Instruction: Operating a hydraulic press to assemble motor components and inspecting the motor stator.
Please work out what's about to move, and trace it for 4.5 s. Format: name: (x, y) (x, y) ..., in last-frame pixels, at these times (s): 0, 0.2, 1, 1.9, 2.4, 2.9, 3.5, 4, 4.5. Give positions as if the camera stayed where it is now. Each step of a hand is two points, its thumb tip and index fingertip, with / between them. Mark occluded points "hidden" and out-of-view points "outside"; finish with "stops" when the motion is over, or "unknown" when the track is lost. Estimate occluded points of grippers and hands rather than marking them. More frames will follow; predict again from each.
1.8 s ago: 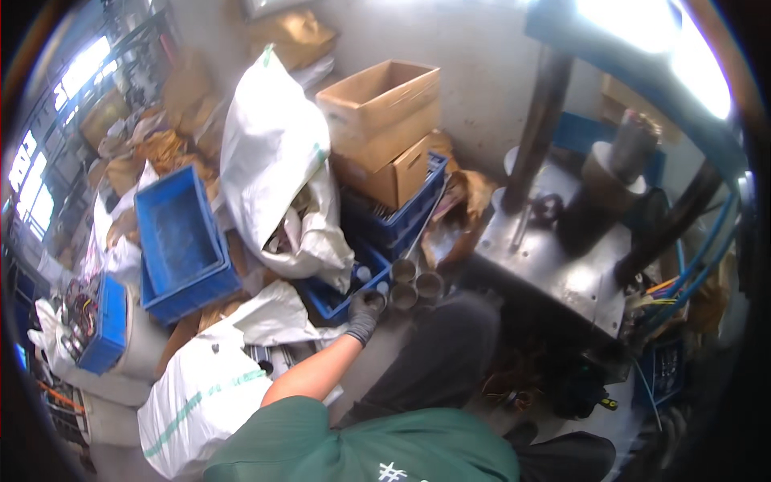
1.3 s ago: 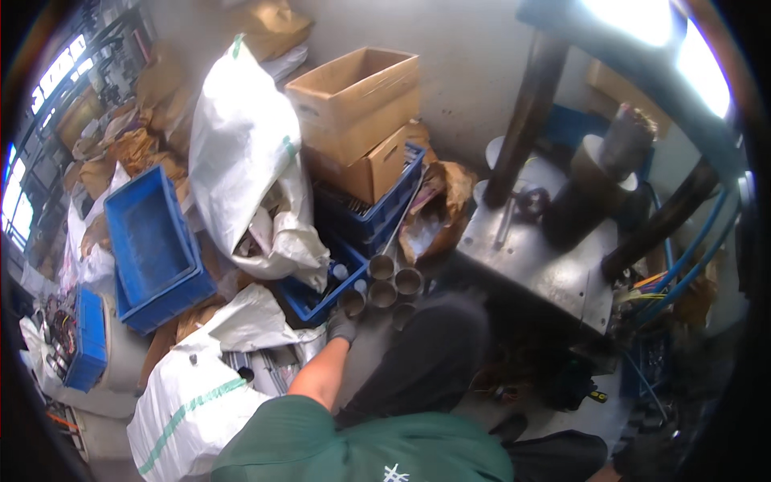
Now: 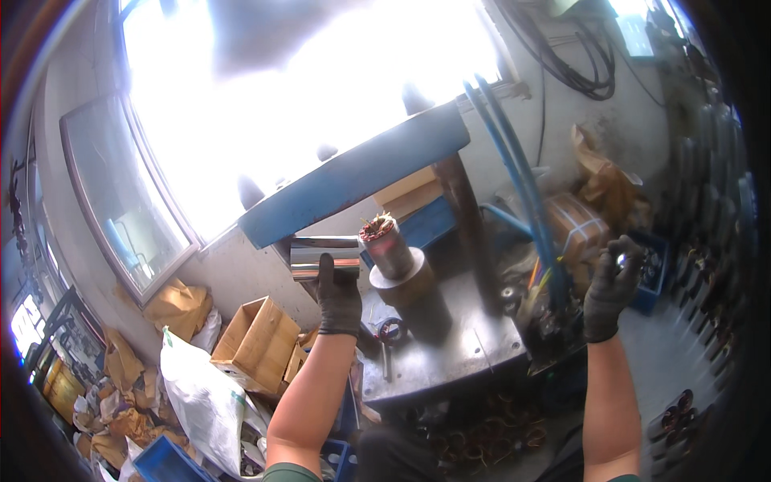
shiny steel motor housing: (323, 257) (328, 241) (351, 206) (361, 198) (374, 206) (377, 203) (378, 203) (378, 208) (385, 209)
press lever with ball knob: (584, 290) (582, 295) (582, 292) (592, 318) (596, 343) (603, 363) (601, 361) (600, 363) (594, 332)
left hand: (325, 258)/(324, 251) (330, 234)/(324, 233) (352, 194)/(351, 191) (377, 207)/(351, 193) (400, 236)/(383, 230) (404, 235)/(382, 229) (405, 238)/(381, 228) (403, 236)/(380, 228) (406, 237)/(391, 229)
right hand: (609, 251)/(619, 237) (607, 251)/(618, 240) (608, 256)/(614, 242) (610, 257)/(606, 237) (614, 376)/(615, 364) (604, 426)/(620, 419) (606, 423)/(622, 419) (606, 423)/(620, 419) (618, 304)/(610, 299)

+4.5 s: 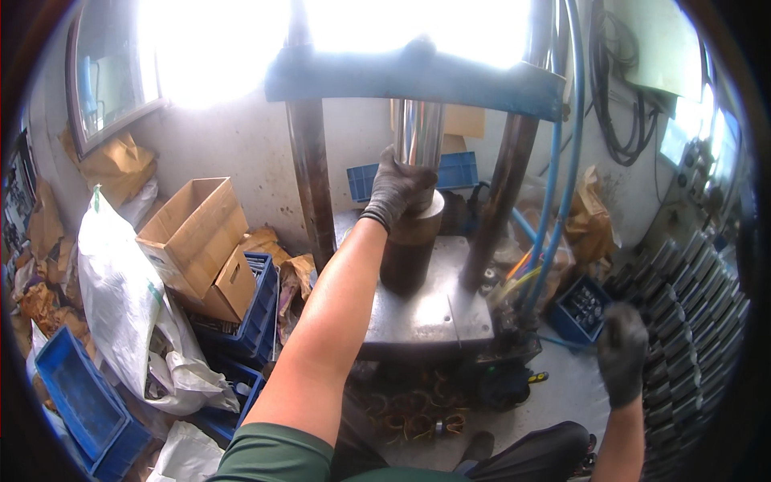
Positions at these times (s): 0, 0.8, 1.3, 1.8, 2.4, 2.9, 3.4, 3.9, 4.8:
shiny steel motor housing: (417, 136) (416, 135) (415, 144) (414, 151) (415, 159) (415, 162) (414, 166) stops
press lever with ball knob: (571, 345) (553, 379) (553, 377) (553, 377) (554, 376) stops
right hand: (613, 328)/(610, 321) (553, 437)/(561, 431) (557, 433)/(568, 431) (559, 430)/(571, 430) (559, 436)/(568, 432) (567, 435)/(565, 425) (566, 432)/(565, 424) (569, 432)/(566, 423) (579, 421)/(572, 411)

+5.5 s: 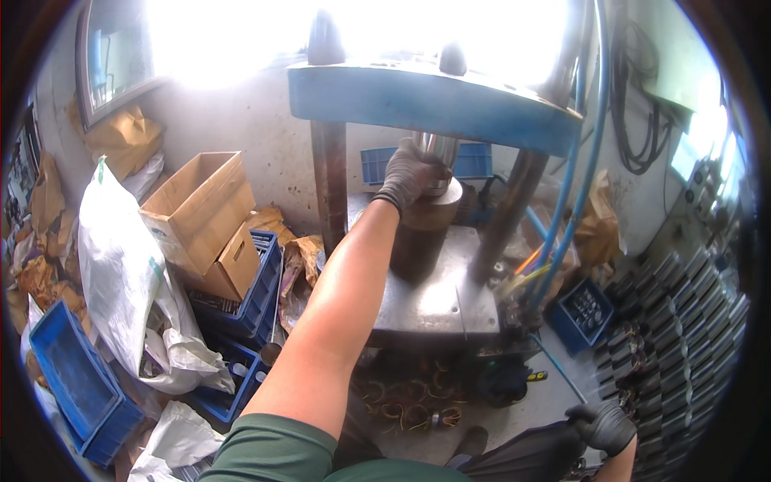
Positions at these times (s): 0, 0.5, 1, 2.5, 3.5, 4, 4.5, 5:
shiny steel motor housing: (436, 155) (438, 156) (439, 155) (412, 301) (416, 297) (424, 316) (482, 383) (533, 450)
dull metal support sleeve: hidden hidden hidden (443, 311) (440, 169) stops
press lever with ball knob: (560, 370) (582, 337) (593, 312) (587, 372) stops
left hand: (449, 171)/(427, 156) (450, 167)/(417, 143) (451, 173)/(418, 148) (400, 277)/(389, 259) (405, 269)/(397, 261) (422, 277)/(421, 268) (467, 364)/(476, 350) (420, 338)/(426, 318)
right hand: (580, 423)/(568, 417) (627, 298)/(627, 299) (615, 252)/(623, 244) (420, 327)/(432, 286) (423, 189)/(454, 161) (462, 264)/(466, 256) (491, 388)/(478, 384) (531, 453)/(529, 455)

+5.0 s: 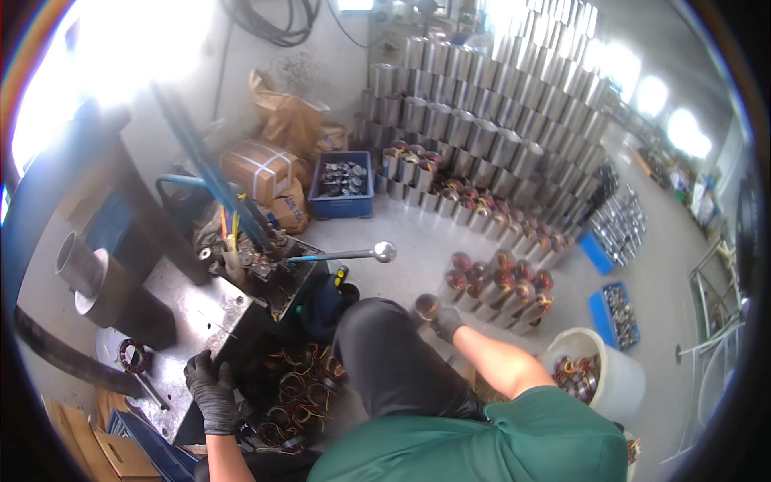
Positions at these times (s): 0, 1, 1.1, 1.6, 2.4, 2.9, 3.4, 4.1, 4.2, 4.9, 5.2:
shiny steel motor housing: (425, 308) (471, 277) (471, 272) hidden hidden hidden hidden hidden hidden hidden hidden
wound motor stator: (134, 355) (134, 355) (134, 355) (134, 355) (134, 353) (143, 358) (187, 354) (200, 347) stops
left hand: (224, 370)/(207, 354) (219, 372)/(204, 357) (220, 372)/(205, 357) (226, 374)/(210, 360) (155, 358)/(122, 354) (155, 361)/(135, 360) (176, 367)/(179, 350) (222, 367)/(169, 339) (216, 368)/(166, 340) stops
right hand: (427, 311)/(429, 315) (470, 261)/(474, 261) (470, 259)/(474, 260) (449, 265)/(449, 264) (266, 376)/(254, 370) (260, 375)/(244, 371) (220, 371)/(189, 328) (225, 363)/(195, 317) (225, 363)/(195, 317) (224, 363)/(190, 319) (223, 364)/(186, 318)

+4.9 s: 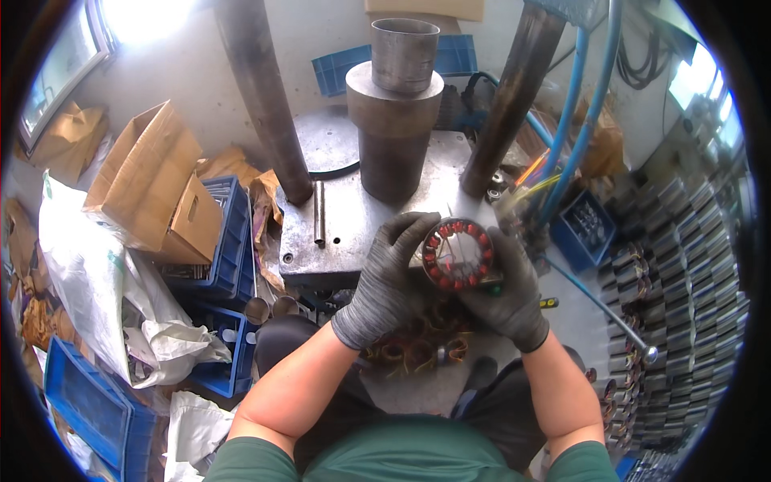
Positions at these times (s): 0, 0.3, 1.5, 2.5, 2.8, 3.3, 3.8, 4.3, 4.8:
wound motor stator: (458, 253) (454, 252) (460, 253) (471, 269) (458, 288) (459, 285) (485, 271) (467, 280) (471, 269)
left hand: (447, 281)/(434, 217) (443, 281)/(430, 216) (449, 279)/(425, 220) (451, 272)/(442, 232) (447, 270)/(443, 244) (435, 260)/(439, 251) (470, 309)/(467, 230) (470, 308)/(460, 242) (464, 314)/(490, 269)
right hand: (459, 289)/(488, 230) (457, 289)/(485, 225) (457, 291)/(492, 216) (478, 277)/(460, 246) (484, 265)/(446, 254) (503, 259)/(448, 255) (536, 237)/(477, 227) (526, 245)/(471, 240) (485, 273)/(479, 238)

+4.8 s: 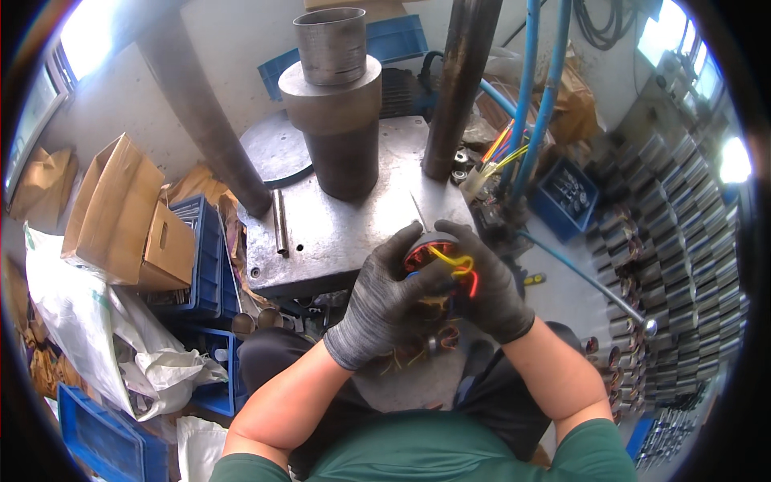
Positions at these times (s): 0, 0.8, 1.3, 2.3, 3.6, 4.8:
wound motor stator: (434, 261) (426, 268) (426, 273) (425, 277) (427, 274) (317, 11)
left hand: (437, 307)/(454, 260) (423, 282)/(423, 247) (420, 285)/(420, 251) (419, 275)/(413, 249) (431, 315)/(432, 274) (338, 23)/(316, 5)
right hand: (448, 265)/(440, 226) (428, 292)/(421, 249) (422, 294)/(424, 249) (412, 313)/(421, 244) (422, 308)/(421, 251) (402, 293)/(397, 241)

